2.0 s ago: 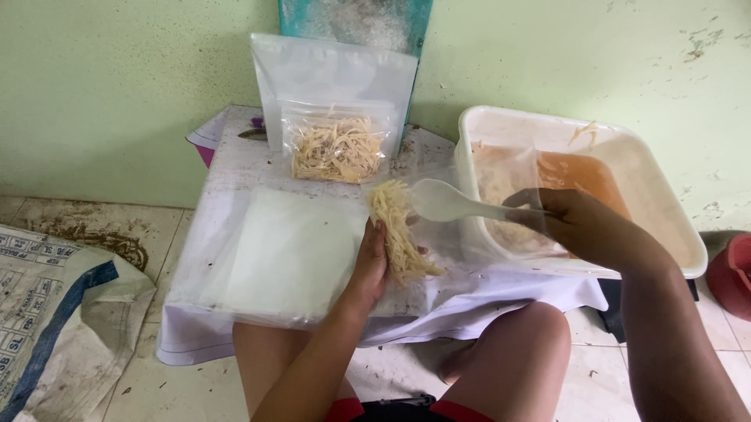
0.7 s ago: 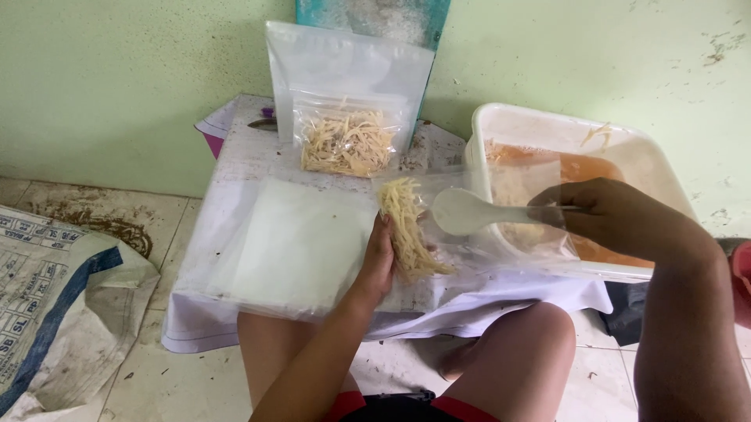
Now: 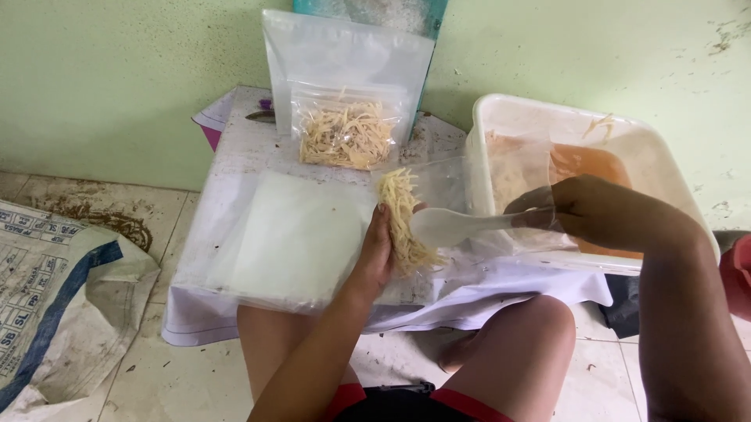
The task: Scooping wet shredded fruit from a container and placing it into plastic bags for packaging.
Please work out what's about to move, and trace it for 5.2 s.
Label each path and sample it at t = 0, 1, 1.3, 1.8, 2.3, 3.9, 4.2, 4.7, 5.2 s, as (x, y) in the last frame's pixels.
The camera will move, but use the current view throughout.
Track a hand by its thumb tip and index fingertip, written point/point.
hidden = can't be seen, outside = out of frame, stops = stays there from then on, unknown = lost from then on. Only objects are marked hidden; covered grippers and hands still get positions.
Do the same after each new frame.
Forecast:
white plastic spoon: (464, 224) (466, 215) (459, 230) (527, 197) (684, 175) (564, 154) (629, 159) (545, 152) (634, 209)
open clear plastic bag of shredded fruit: (441, 216) (442, 216) (444, 216) (447, 216) (440, 207) (411, 203) (414, 202) (417, 201) (421, 206)
left hand: (382, 204)/(406, 199) (390, 209)/(401, 199) (392, 209)/(398, 198) (394, 211)/(400, 200) (385, 208)/(401, 200) (362, 203)/(386, 214) (366, 203)/(388, 212) (370, 203)/(390, 204) (374, 207)/(395, 206)
right hand: (527, 220)/(513, 223) (532, 220)/(519, 224) (514, 234)/(503, 236) (609, 209)/(586, 212) (746, 205)/(727, 210) (578, 181)/(583, 159) (646, 188)/(642, 179) (567, 181)/(561, 164) (679, 216)/(666, 217)

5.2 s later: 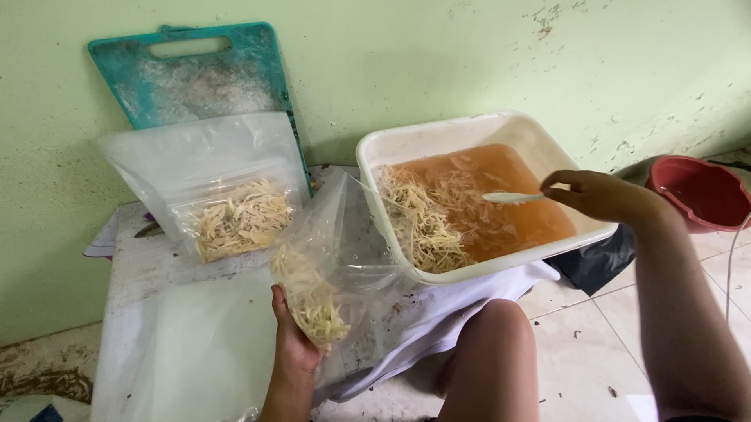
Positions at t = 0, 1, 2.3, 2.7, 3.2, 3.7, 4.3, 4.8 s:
white plastic spoon: (514, 197) (532, 196) (578, 228) (530, 212) (499, 166) (500, 146) (465, 179) (465, 180)
right hand: (549, 193)/(544, 195) (548, 196)/(549, 195) (592, 216)/(600, 213) (559, 201)/(563, 197) (516, 172)/(524, 166) (521, 163)/(531, 161) (498, 200)/(507, 195) (496, 206)/(507, 203)

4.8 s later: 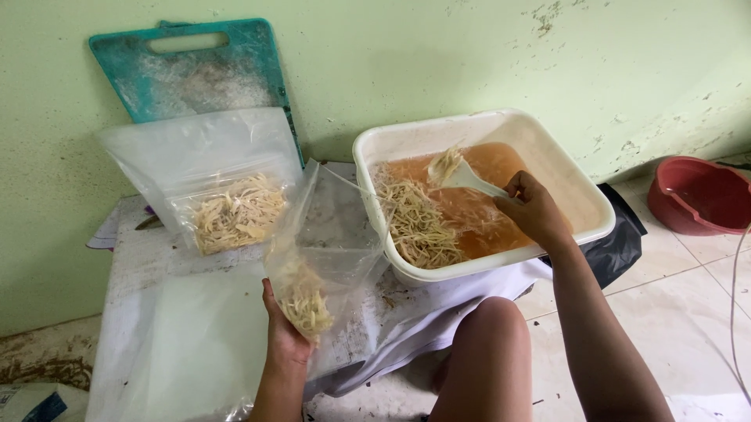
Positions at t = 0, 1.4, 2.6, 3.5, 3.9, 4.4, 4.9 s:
white plastic spoon: (465, 177) (463, 178) (466, 169) (344, 243) (273, 269) (262, 263) (276, 281)
right hand: (495, 203)/(506, 200) (499, 202)/(518, 203) (506, 190)/(518, 181) (392, 235)/(383, 216) (295, 256)/(310, 248) (295, 255)/(313, 248) (318, 244)/(325, 250)

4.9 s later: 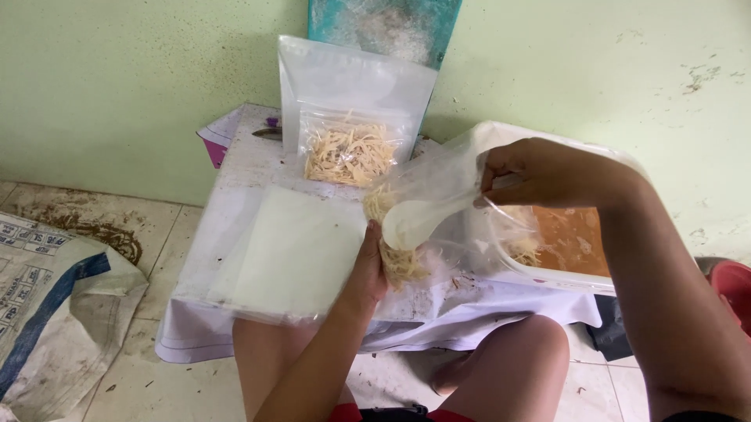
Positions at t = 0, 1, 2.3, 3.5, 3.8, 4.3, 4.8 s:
white plastic spoon: (434, 212) (470, 205) (587, 197) (539, 195) (564, 171) (492, 180) (504, 188)
right hand: (492, 194)/(493, 202) (527, 206)/(535, 203) (609, 216)/(613, 207) (576, 220)/(574, 209) (615, 199)/(607, 187) (550, 188)/(538, 176) (566, 203)/(556, 184)

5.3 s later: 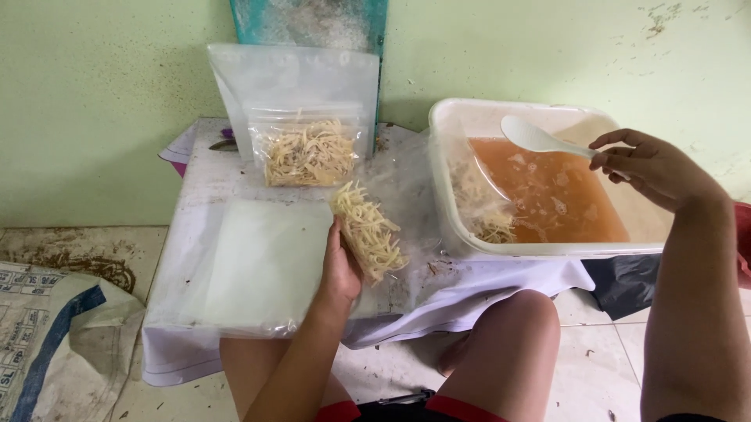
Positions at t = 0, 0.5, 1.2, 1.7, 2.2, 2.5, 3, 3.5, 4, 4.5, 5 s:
white plastic spoon: (544, 141) (515, 175) (540, 146) (515, 142) (452, 178) (487, 157) (579, 171) (640, 241) (585, 202) (577, 161) (579, 144)
right hand: (603, 158)/(591, 152) (538, 188)/(539, 181) (577, 167)/(571, 160) (579, 160)/(561, 148) (516, 190)/(499, 174) (564, 171)/(547, 153) (610, 188)/(615, 184) (657, 232)/(670, 233) (610, 203)/(619, 201) (597, 173)/(602, 172) (598, 174)/(609, 171)

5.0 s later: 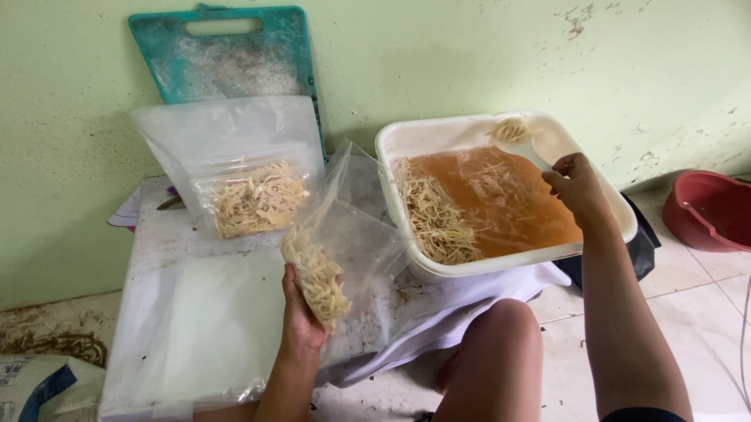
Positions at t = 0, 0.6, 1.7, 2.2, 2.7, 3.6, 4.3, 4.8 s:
white plastic spoon: (523, 147) (501, 174) (491, 180) (485, 183) (487, 181) (364, 224) (322, 259) (321, 264)
left hand: (288, 268)/(310, 251) (279, 258)/(309, 251) (276, 258)/(306, 251) (279, 256)/(309, 250) (279, 256)/(309, 251) (287, 268)/(314, 252) (281, 267)/(315, 253) (279, 268)/(315, 254)
right hand: (547, 174)/(557, 169) (521, 200)/(533, 191) (516, 204)/(525, 196) (516, 207)/(521, 198) (517, 205)/(523, 196) (397, 211)/(393, 187) (339, 236)/(341, 224) (348, 244)/(354, 236)

